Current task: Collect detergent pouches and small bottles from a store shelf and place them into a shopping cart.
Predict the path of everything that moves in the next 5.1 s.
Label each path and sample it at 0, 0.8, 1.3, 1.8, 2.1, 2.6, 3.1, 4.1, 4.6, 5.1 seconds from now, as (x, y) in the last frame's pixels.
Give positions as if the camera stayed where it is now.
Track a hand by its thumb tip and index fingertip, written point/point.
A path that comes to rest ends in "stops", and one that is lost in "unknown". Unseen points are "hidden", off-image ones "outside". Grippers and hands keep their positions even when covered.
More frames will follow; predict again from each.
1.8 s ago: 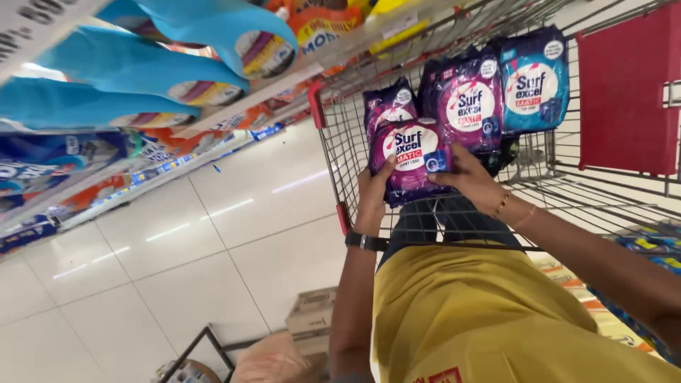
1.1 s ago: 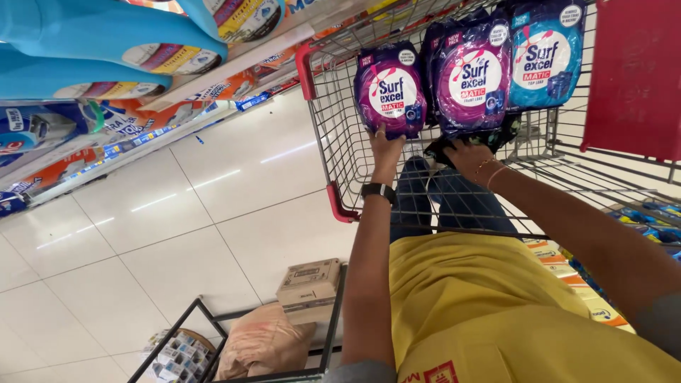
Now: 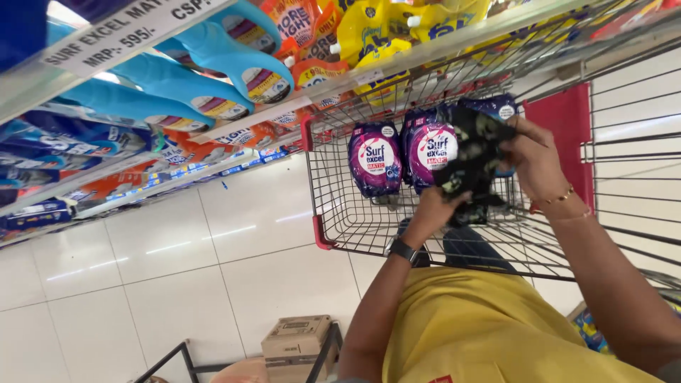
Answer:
black patterned cloth: (476, 160) (476, 198) (459, 84) (345, 12) (351, 18) (327, 21) (395, 11) outside (361, 43) (374, 52)
left hand: (471, 203)/(457, 209) (454, 168)/(443, 160) (407, 114)/(394, 89) (325, 25)/outside outside outside outside (498, 2)/outside (344, 108)/(345, 77) (361, 109)/(362, 90)
right hand: (509, 140)/(499, 137) (476, 195)/(469, 175) (467, 63)/(489, 16) (338, 66)/(313, 46) (330, 39)/(298, 19) outside outside outside (376, 32)/(392, 7) (341, 71)/(323, 61)

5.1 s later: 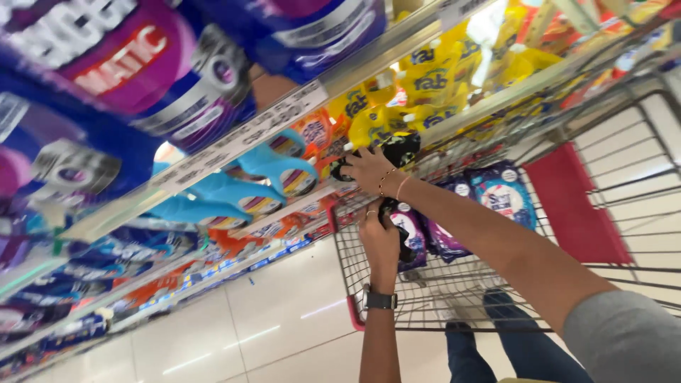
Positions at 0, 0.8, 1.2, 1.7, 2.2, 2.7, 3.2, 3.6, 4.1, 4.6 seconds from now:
black patterned cloth: (388, 165) (577, 80) (511, 225) (511, 189) (545, 271) (519, 259) (527, 273) (604, 213) (546, 249) (523, 276)
blue Surf Excel pouch: (503, 198) (503, 198) (503, 198) (503, 198) (503, 198) (501, 213) (508, 215) (514, 222) (506, 264) (471, 217)
left hand: (383, 214)/(382, 198) (530, 130)/(533, 109) (483, 210)/(498, 206) (496, 253)/(491, 245) (496, 230)/(493, 235) (496, 179)/(454, 179) (506, 219)/(485, 199) (503, 237)/(493, 226) (487, 250)/(483, 238) (476, 217)/(463, 203)
right hand: (361, 179)/(344, 172) (593, 27)/(580, 20) (498, 224)/(511, 194) (497, 216)/(488, 185) (535, 268)/(522, 261) (527, 268)/(511, 244) (532, 273)/(518, 253) (628, 223)/(619, 196) (496, 247)/(481, 244) (516, 245)/(513, 243)

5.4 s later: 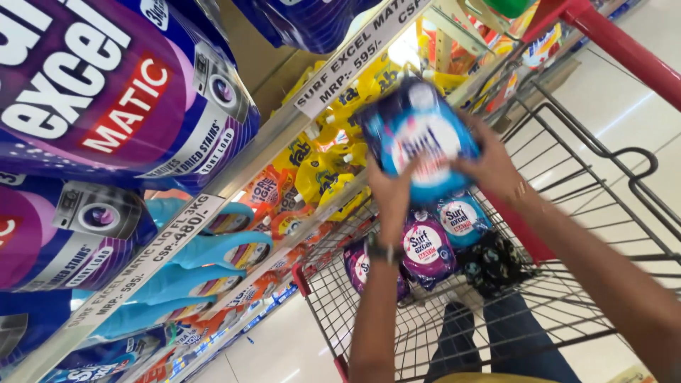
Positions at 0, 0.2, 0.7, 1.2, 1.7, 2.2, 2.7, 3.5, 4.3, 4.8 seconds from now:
black patterned cloth: (495, 266) (495, 266) (495, 266) (495, 266) (495, 266) (476, 276) (443, 203) (472, 266) (499, 281) (473, 235)
blue Surf Excel pouch: (418, 144) (402, 73) (405, 68) (417, 56) hidden hidden hidden hidden (408, 94) (408, 94)
blue Surf Excel pouch: (460, 218) (460, 218) (460, 218) (460, 218) (460, 218) (460, 218) (460, 218) (456, 213) (461, 243) (418, 266)
left hand: (420, 155)/(380, 140) (391, 87)/(353, 79) (394, 108)/(370, 94) (404, 92)/(377, 72) (449, 188)/(445, 165) (449, 257)/(439, 230) (442, 260)/(438, 235) (448, 204)/(419, 196) (452, 266)/(447, 257) (462, 287)/(470, 283)
right hand: (447, 166)/(456, 113) (416, 68)/(433, 29) (395, 98)/(388, 73) (403, 75)/(395, 55) (441, 171)/(440, 149) (479, 264)/(473, 259) (436, 228)/(424, 203) (484, 278)/(467, 271) (496, 268)/(492, 255) (479, 259)/(454, 243)

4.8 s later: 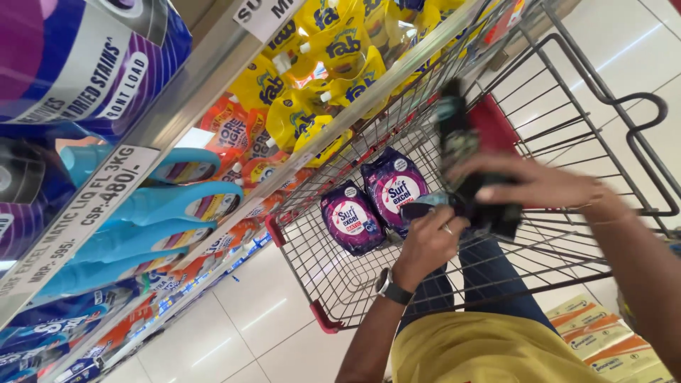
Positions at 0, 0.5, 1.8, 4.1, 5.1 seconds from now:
black patterned cloth: (476, 170) (440, 270) (460, 213) (460, 213) (423, 221)
blue Surf Excel pouch: (431, 207) (431, 206) (420, 119) hidden hidden
left hand: (455, 227)/(464, 223) (403, 180)/(379, 163) (420, 169)/(410, 155) (440, 49)/(413, 26) (393, 229)/(385, 215)
right hand: (479, 197)/(450, 181) (443, 202)/(432, 208) (447, 170)/(458, 114) (450, 32)/(451, 26) (411, 190)/(413, 191)

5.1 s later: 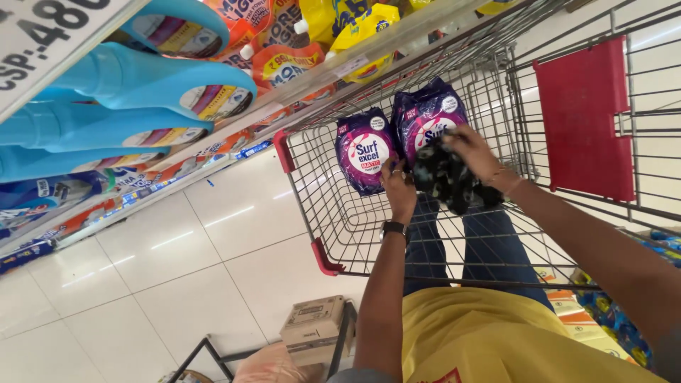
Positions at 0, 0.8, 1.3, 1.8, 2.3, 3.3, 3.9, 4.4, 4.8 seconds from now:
black patterned cloth: (452, 179) (427, 129) (469, 151) (458, 180) (511, 102) (475, 155) (446, 145) stops
purple Surf Excel pouch: (430, 126) (430, 126) (430, 132) (440, 132) (468, 137) (456, 131) outside outside outside
left hand: (409, 178)/(404, 161) (401, 177)/(395, 158) (411, 141)/(396, 129) (421, 126)/(408, 125) (427, 141)/(431, 131) (428, 127)/(424, 119) (412, 30)/(397, 19) outside outside
right hand: (446, 138)/(444, 139) (388, 135)/(387, 109) (445, 113)/(458, 92) (453, 155)/(455, 146) (546, 48)/(518, 31) (460, 133)/(449, 136) outside outside outside

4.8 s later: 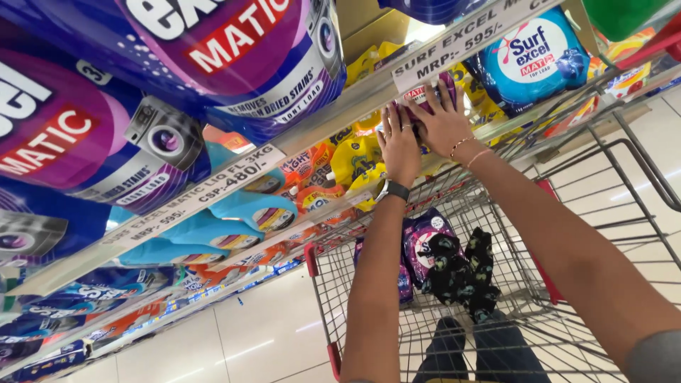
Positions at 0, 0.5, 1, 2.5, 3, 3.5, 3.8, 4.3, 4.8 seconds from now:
black patterned cloth: (463, 274) (463, 274) (464, 286) (482, 293) (445, 280) (492, 321) (486, 280) stops
purple Surf Excel pouch: (428, 94) (420, 103) hidden hidden hidden (422, 112) (422, 112) (422, 112) hidden
purple Surf Excel pouch: (429, 245) (429, 245) (429, 245) (444, 272) (478, 309) (440, 280) (448, 285) (432, 119) (420, 83)
left hand: (410, 132)/(400, 106) (419, 157)/(407, 132) (427, 305)/(413, 273) (442, 263)/(424, 257) (453, 312)/(451, 293) (424, 285)/(406, 267) (438, 286)/(416, 263) (416, 122)/(394, 102) (395, 106)/(391, 98)
right hand: (419, 128)/(408, 100) (421, 140)/(413, 116) (444, 305)/(440, 266) (486, 267)/(478, 262) (453, 292)/(433, 286) (481, 297)/(477, 282) (466, 291)/(472, 248) (443, 125)/(465, 78) (446, 90)/(445, 78)

